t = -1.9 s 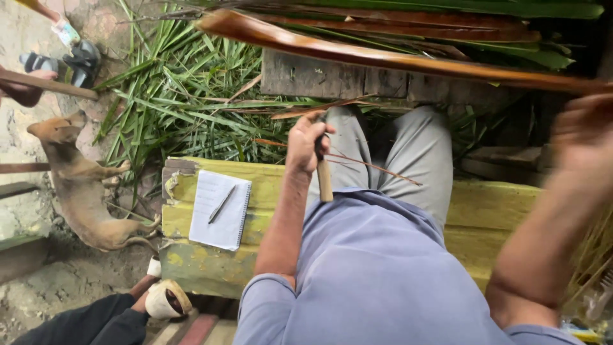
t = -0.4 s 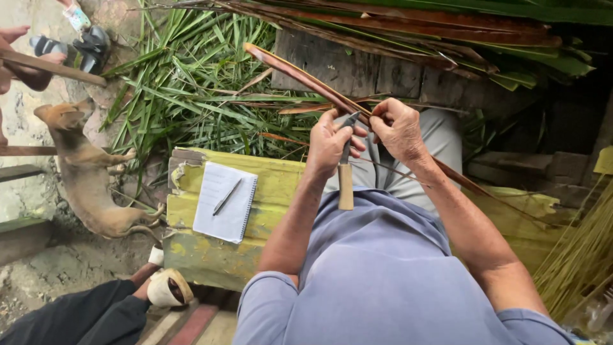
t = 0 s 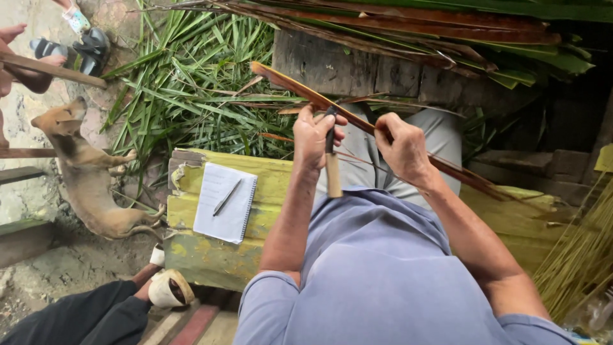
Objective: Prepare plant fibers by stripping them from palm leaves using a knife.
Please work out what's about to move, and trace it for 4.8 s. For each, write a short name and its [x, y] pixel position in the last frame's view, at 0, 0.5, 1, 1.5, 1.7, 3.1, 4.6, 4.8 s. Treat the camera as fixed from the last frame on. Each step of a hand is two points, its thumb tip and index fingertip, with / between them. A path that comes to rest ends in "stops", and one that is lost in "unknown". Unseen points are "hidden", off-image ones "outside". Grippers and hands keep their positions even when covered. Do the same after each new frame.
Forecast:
wooden-handled knife: [331, 153] [333, 157] [311, 143] [315, 146] [315, 150] [245, 129] [363, 182] [364, 182]
long palm leaf with thin midrib: [397, 144] [432, 163] [453, 179] [456, 184] [456, 187] [459, 141] [396, 138] [396, 138]
reddish-brown leaf blade strip: hidden hidden hidden hidden hidden [264, 107] [304, 107] [304, 107]
left hand: [331, 119]/[325, 104] [334, 120]/[325, 107] [309, 107]/[300, 97] [311, 109]/[295, 97] [310, 109]/[291, 92] [216, 101]/[221, 105] [379, 139]/[382, 126] [379, 141]/[381, 127]
right hand: [377, 131]/[376, 128] [377, 136]/[372, 136] [414, 163]/[403, 158] [419, 173]/[404, 166] [417, 173]/[404, 167] [442, 131]/[438, 125] [393, 140]/[395, 137] [393, 143]/[395, 139]

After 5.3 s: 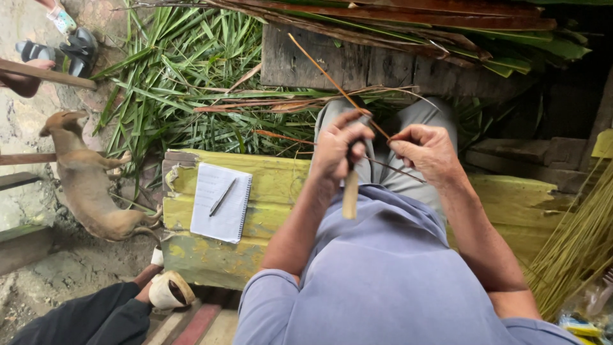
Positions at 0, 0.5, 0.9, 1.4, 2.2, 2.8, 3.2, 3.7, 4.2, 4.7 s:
wooden-handled knife: [352, 169] [346, 161] [329, 148] [300, 128] [360, 175] [368, 182] [352, 168] [333, 153] [324, 147] [373, 180]
long palm leaf with thin midrib: [397, 146] [399, 153] [411, 163] [439, 170] [402, 144] [401, 137] [410, 159] [423, 179] [432, 163] [409, 143]
left hand: [358, 126]/[359, 112] [347, 119]/[347, 107] [327, 107]/[320, 95] [290, 99]/[283, 90] [373, 131]/[377, 117] [387, 140]/[390, 127] [361, 125]/[364, 111] [336, 109]/[338, 95] [326, 104]/[319, 84] [389, 139]/[391, 125]
right hand: [393, 145]/[394, 141] [397, 151]/[396, 146] [409, 168]/[409, 161] [436, 176]/[433, 171] [405, 145]/[404, 141] [399, 142]/[402, 139] [413, 161]/[413, 157] [425, 180]/[425, 175] [437, 164]/[434, 161] [417, 148]/[415, 146]

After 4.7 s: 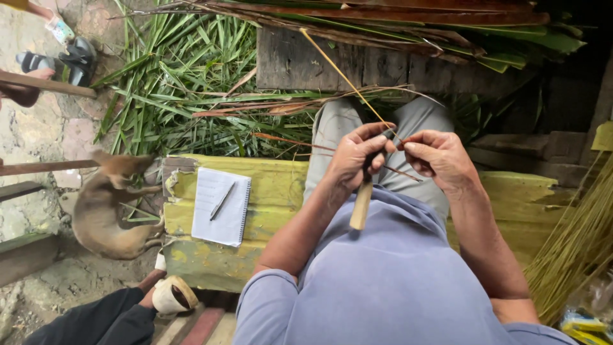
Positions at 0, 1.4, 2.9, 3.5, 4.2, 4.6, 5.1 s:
wooden-handled knife: [368, 178] [364, 172] [331, 157] [349, 159] [350, 178] stops
long palm leaf with thin midrib: [402, 141] [406, 145] hidden [415, 129] [379, 132] [374, 129] [374, 127]
left hand: [382, 137]/[384, 123] [373, 130]/[373, 117] [331, 113]/[331, 98] [348, 116]/[351, 105] [359, 134]/[363, 119] [364, 136]/[367, 123] [366, 135]/[369, 122]

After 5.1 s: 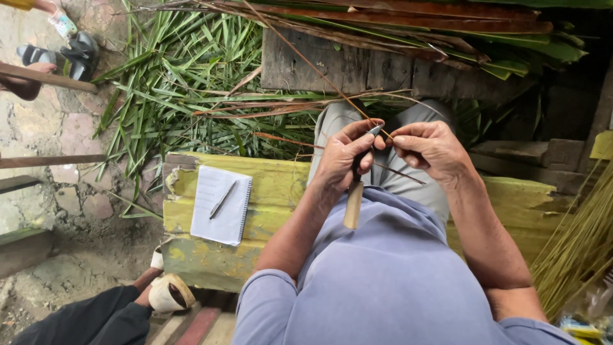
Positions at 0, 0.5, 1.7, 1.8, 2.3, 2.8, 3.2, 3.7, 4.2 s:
wooden-handled knife: [357, 178] [326, 156] [321, 157] [307, 151] [354, 179] [355, 179] [312, 151] [357, 183] [341, 171]
long palm leaf with thin midrib: [378, 127] [379, 139] [382, 141] [384, 145] [379, 115] [374, 122] [377, 140] [379, 123] [378, 134]
left hand: [370, 136]/[374, 123] [331, 111]/[328, 95] [327, 111]/[324, 94] [309, 103]/[304, 84] [366, 136]/[366, 116] [367, 135]/[369, 119] [312, 102]/[307, 85] [371, 140]/[371, 119] [350, 125]/[352, 110]
right hand: [398, 140]/[395, 136] [404, 153]/[401, 148] [410, 157]/[407, 153] [416, 162]/[412, 158] [404, 140]/[403, 137] [396, 146]/[394, 141] [407, 164]/[405, 156] [402, 145]/[400, 142] [403, 158]/[401, 154]

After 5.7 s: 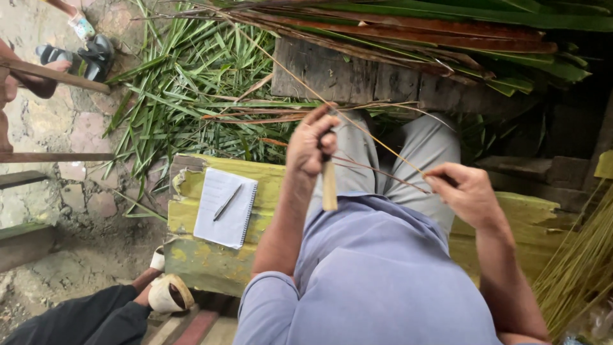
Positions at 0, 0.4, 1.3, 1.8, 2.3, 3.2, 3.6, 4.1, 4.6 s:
wooden-handled knife: [328, 161] [349, 168] [355, 181] [353, 177] [319, 159] [368, 191] [347, 177] [301, 149] [365, 187]
long palm leaf with thin midrib: [388, 149] [398, 151] [387, 137] [389, 142] [405, 163] [388, 134] [390, 144] [410, 166] [396, 138]
left hand: [330, 118]/[327, 104] [350, 126]/[347, 112] [374, 144]/[378, 127] [362, 133]/[366, 119] [316, 108]/[314, 93] [383, 147]/[384, 134] [356, 128]/[360, 113] [294, 98]/[294, 82] [378, 145]/[381, 130]
right hand: [429, 183]/[425, 176] [418, 175]/[416, 160] [403, 150]/[402, 148] [403, 159]/[402, 154] [424, 180]/[422, 172] [404, 152]/[408, 147] [404, 163]/[408, 155] [444, 187]/[441, 179] [412, 155]/[415, 151]

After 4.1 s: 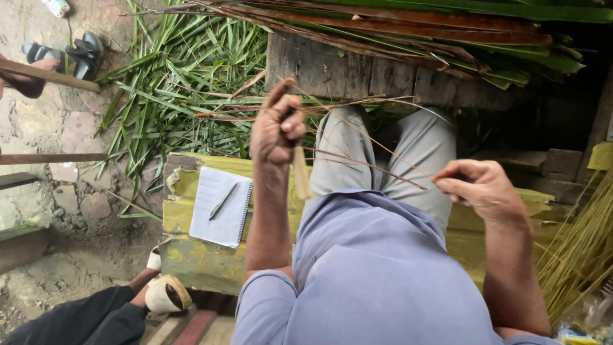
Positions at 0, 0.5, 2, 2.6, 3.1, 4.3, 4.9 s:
wooden-handled knife: [297, 148] [362, 185] [324, 162] [361, 195] [328, 164] [340, 189] [317, 165]
long palm leaf with thin midrib: [407, 163] [392, 135] [407, 179] [399, 147] [392, 164] [397, 156] hidden
left hand: [289, 95]/[288, 79] [375, 142]/[377, 127] [324, 119]/[318, 104] [378, 153]/[377, 130] [330, 121]/[327, 106] [350, 141]/[351, 125] [326, 115]/[330, 100]
right hand: [441, 183]/[438, 175] [408, 152]/[412, 148] [410, 190]/[410, 187] [405, 159]/[402, 158] [414, 184]/[414, 183] [405, 170]/[404, 166] [506, 206]/[506, 196]

